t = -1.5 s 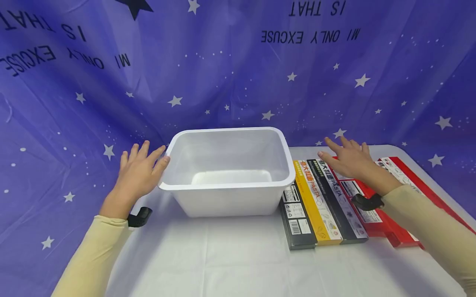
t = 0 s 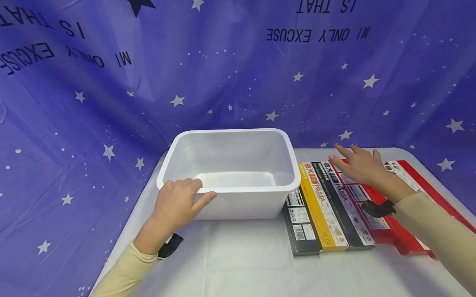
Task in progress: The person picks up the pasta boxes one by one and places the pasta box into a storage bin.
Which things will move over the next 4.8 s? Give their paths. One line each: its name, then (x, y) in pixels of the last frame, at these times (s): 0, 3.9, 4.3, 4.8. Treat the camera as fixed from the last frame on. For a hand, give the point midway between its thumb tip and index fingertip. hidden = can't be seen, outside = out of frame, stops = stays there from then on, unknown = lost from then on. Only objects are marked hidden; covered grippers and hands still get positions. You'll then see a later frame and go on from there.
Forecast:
red pasta box: (430, 195) (439, 186) (423, 171) (385, 150)
right hand: (333, 151) (457, 206) (446, 182) (411, 167)

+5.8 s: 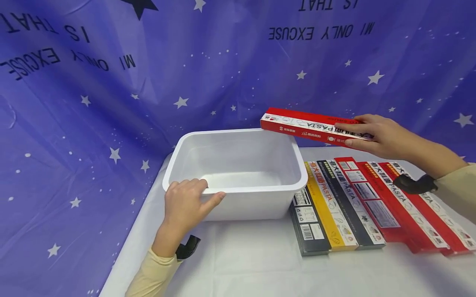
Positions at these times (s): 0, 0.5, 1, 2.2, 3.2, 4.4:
red pasta box: (315, 128) (273, 137) (245, 149) (234, 166) (236, 168) (241, 178)
right hand: (343, 137) (300, 142) (267, 148) (242, 165) (249, 166) (263, 142)

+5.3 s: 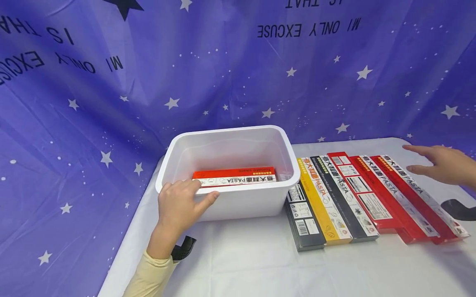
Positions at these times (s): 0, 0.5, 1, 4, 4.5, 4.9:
red pasta box: (419, 196) (419, 196) hidden (405, 174) (387, 159) (362, 147)

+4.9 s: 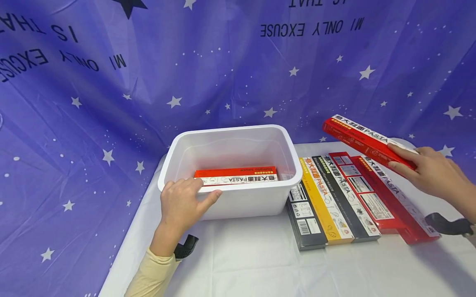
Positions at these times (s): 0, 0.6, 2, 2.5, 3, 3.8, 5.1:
red pasta box: (370, 144) (320, 123) (228, 149) (224, 161) (226, 161) (231, 165) (235, 171)
right hand: (393, 155) (343, 133) (239, 149) (232, 160) (236, 161) (241, 156) (314, 135)

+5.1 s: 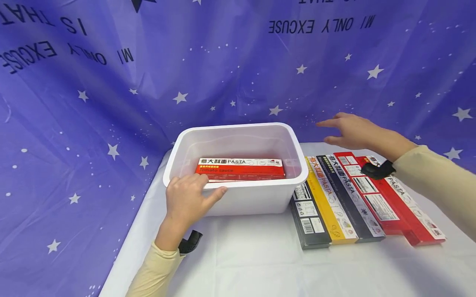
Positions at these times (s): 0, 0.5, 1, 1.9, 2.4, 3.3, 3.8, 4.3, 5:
red pasta box: (401, 200) (401, 200) (401, 200) (396, 194) (396, 193) (400, 189) (405, 187) (401, 176) (376, 135)
right hand: (320, 134) (382, 156) (406, 182) (402, 206) (408, 206) (418, 210) (424, 207) (422, 198) (398, 147)

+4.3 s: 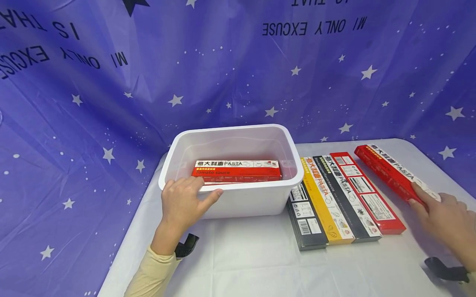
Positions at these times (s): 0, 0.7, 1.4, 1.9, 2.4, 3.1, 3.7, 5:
red pasta box: (396, 176) (371, 135) (301, 119) (259, 126) (242, 134) (232, 147) (226, 148) (231, 156)
right hand: (418, 197) (393, 147) (325, 128) (285, 132) (266, 136) (248, 147) (237, 147) (246, 154)

